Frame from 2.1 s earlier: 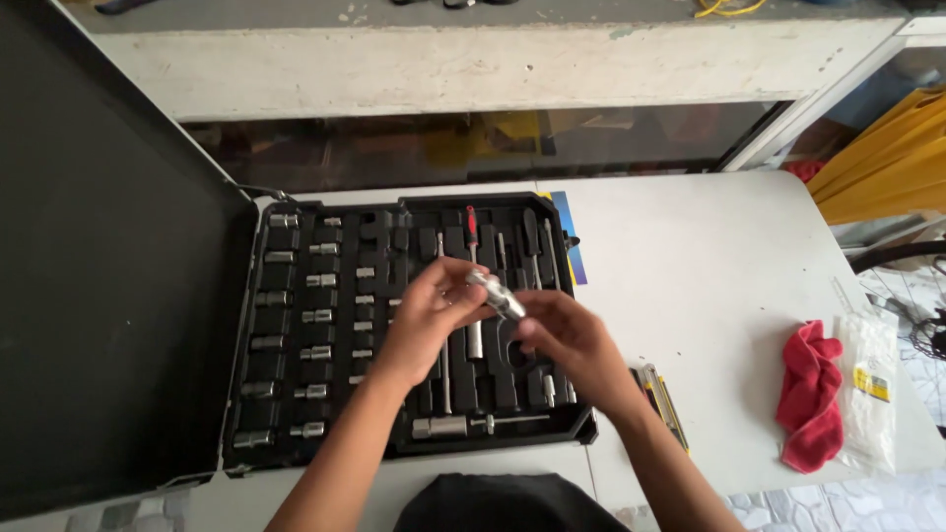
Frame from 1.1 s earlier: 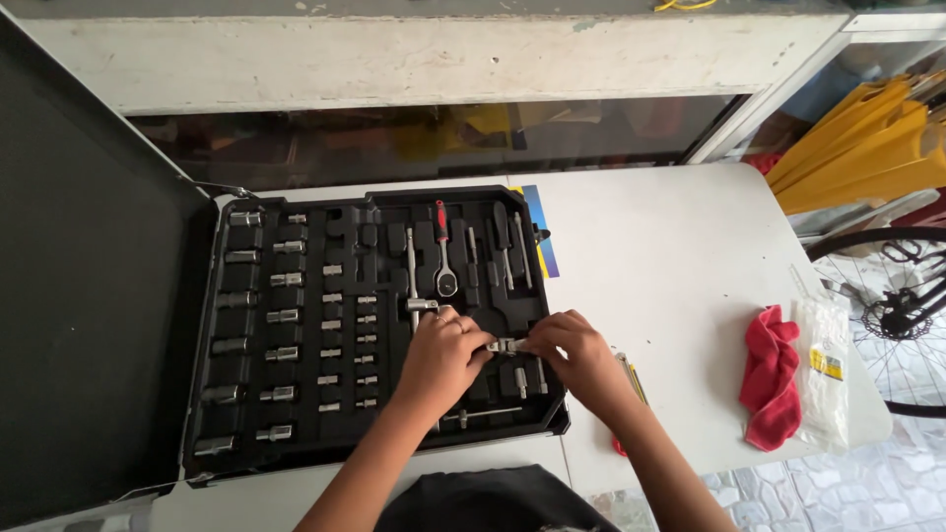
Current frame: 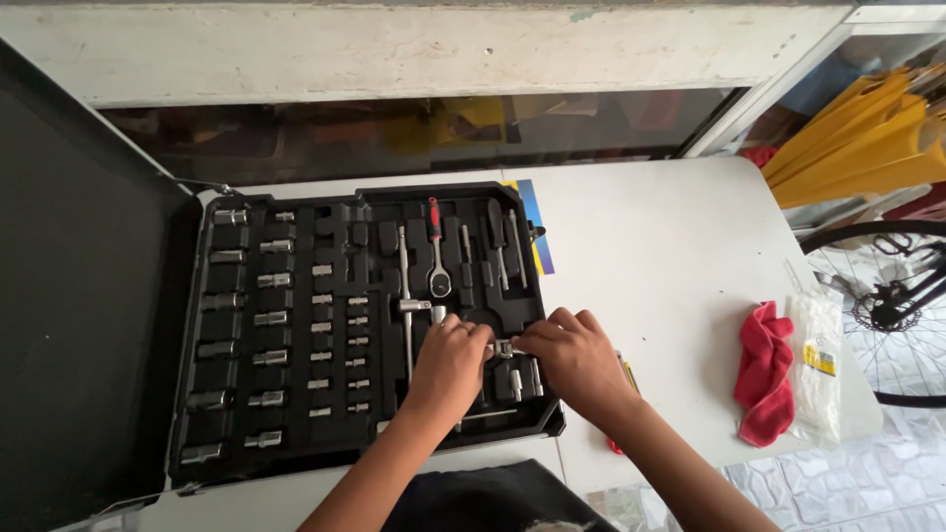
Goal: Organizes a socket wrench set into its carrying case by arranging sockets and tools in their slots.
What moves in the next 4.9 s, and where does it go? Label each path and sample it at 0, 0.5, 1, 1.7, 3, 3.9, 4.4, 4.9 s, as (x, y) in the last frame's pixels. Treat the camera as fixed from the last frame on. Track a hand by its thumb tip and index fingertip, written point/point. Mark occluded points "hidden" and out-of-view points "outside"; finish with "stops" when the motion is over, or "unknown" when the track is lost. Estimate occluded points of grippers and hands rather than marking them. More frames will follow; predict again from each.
chrome universal joint socket adapter: (503, 349) (509, 346) (505, 316) (499, 346) (493, 343) (500, 349) (502, 343) (512, 343)
left hand: (488, 347)/(485, 346) (494, 340)/(486, 339) (479, 315)/(479, 314) (471, 345)/(474, 344) (494, 365)/(483, 331) (487, 358)/(485, 338) (484, 349)/(484, 339) (489, 349)/(496, 338)
right hand: (551, 350)/(521, 342) (563, 310)/(548, 304) (529, 327)/(520, 304) (520, 350)/(522, 342) (498, 347)/(494, 333) (505, 360)/(512, 335) (513, 349)/(502, 331) (537, 347)/(517, 331)

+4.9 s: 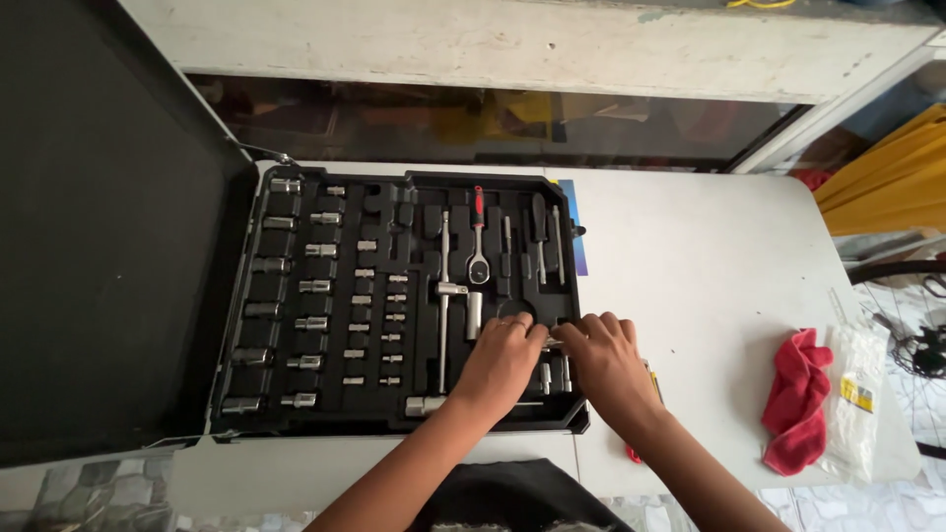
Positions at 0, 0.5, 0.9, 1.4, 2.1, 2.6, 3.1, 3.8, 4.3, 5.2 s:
chrome universal joint socket adapter: (551, 343) (534, 340) (537, 339) (536, 341) (547, 339) (556, 281) (530, 306) (480, 373) (480, 383) (483, 391)
small sliding T-bar handle: (522, 403) (522, 403) (522, 403) (522, 403) (522, 403) (522, 403) (522, 403) (522, 403) (522, 403) (500, 407)
left hand: (528, 346)/(536, 336) (517, 345)/(518, 329) (523, 342)/(512, 336) (523, 341)/(512, 337) (533, 342)/(512, 329) (546, 271)/(529, 279) (529, 292)/(514, 294) (466, 323)/(463, 315) (480, 423)/(479, 363) (477, 426)/(484, 364)
right hand: (576, 350)/(558, 331) (571, 349)/(550, 338) (559, 346)/(549, 338) (558, 348)/(558, 337) (562, 346)/(561, 334) (562, 297)/(555, 276) (542, 330)/(537, 310) (484, 394)/(476, 383) (513, 388)/(503, 361) (534, 409)/(536, 409)

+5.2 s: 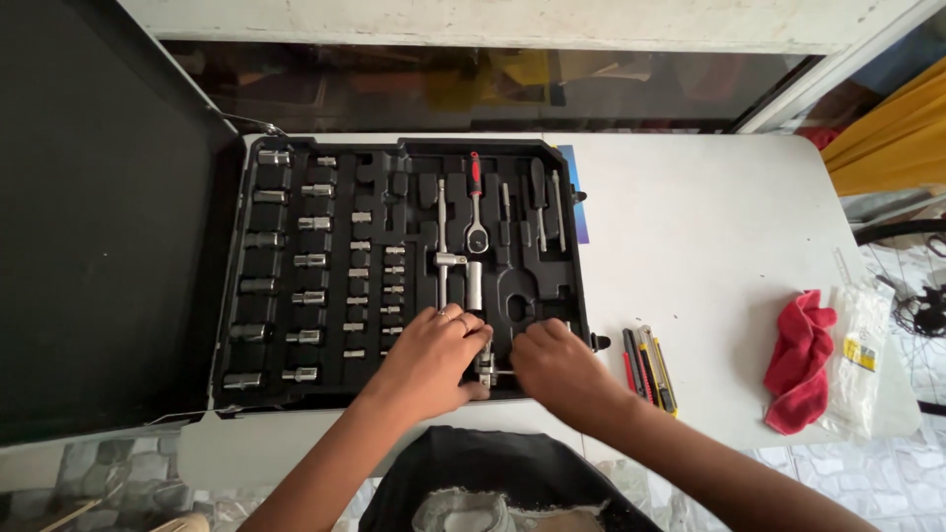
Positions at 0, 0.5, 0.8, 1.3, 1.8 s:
small sliding T-bar handle: (503, 372) (541, 339) (562, 306) (499, 337) (500, 344)
left hand: (480, 392)/(485, 331) (479, 367)/(483, 340) (484, 372)/(481, 335) (478, 349)/(477, 329) (488, 356)/(477, 337)
right hand: (536, 374)/(538, 374) (573, 347)/(572, 346) (568, 324)/(546, 316) (481, 353)/(505, 345) (484, 376)/(510, 365)

